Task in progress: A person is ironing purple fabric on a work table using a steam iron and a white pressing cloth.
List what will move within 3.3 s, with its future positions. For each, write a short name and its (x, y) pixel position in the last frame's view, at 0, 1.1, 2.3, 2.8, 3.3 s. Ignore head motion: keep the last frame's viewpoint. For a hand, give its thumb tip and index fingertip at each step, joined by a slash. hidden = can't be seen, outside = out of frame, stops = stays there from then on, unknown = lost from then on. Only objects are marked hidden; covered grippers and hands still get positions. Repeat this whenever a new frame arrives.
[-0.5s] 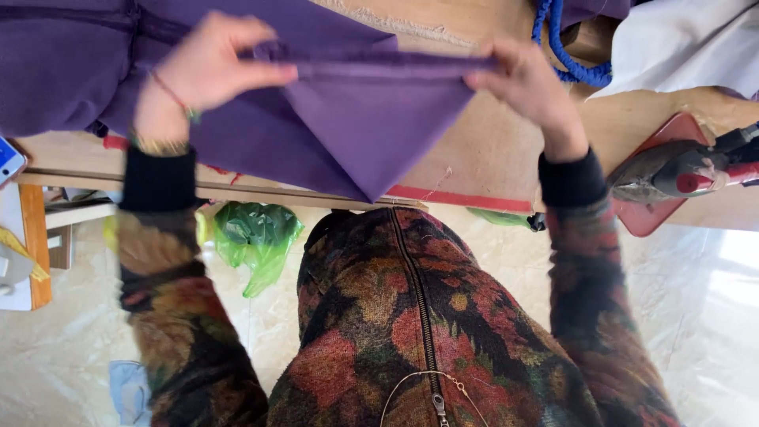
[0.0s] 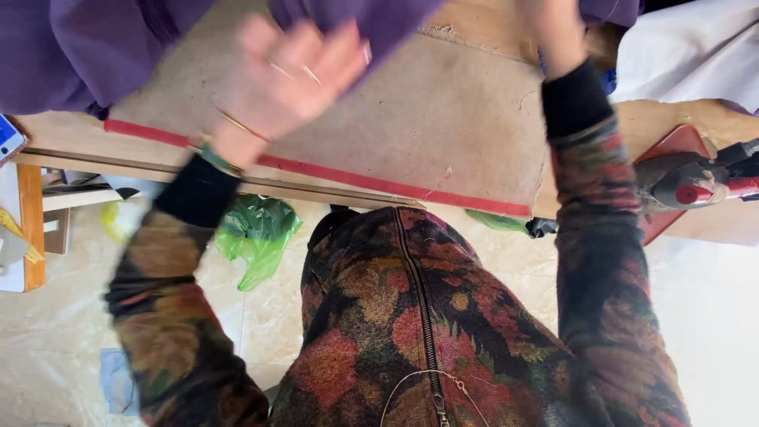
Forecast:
purple fabric garment: (178, 18) (250, 30) (247, 11) (233, 19) (204, 22)
white pressing cloth: (690, 50) (690, 50) (612, 78) (516, 67) (425, 55)
left hand: (344, 89)/(368, 82) (371, 169)/(370, 147) stops

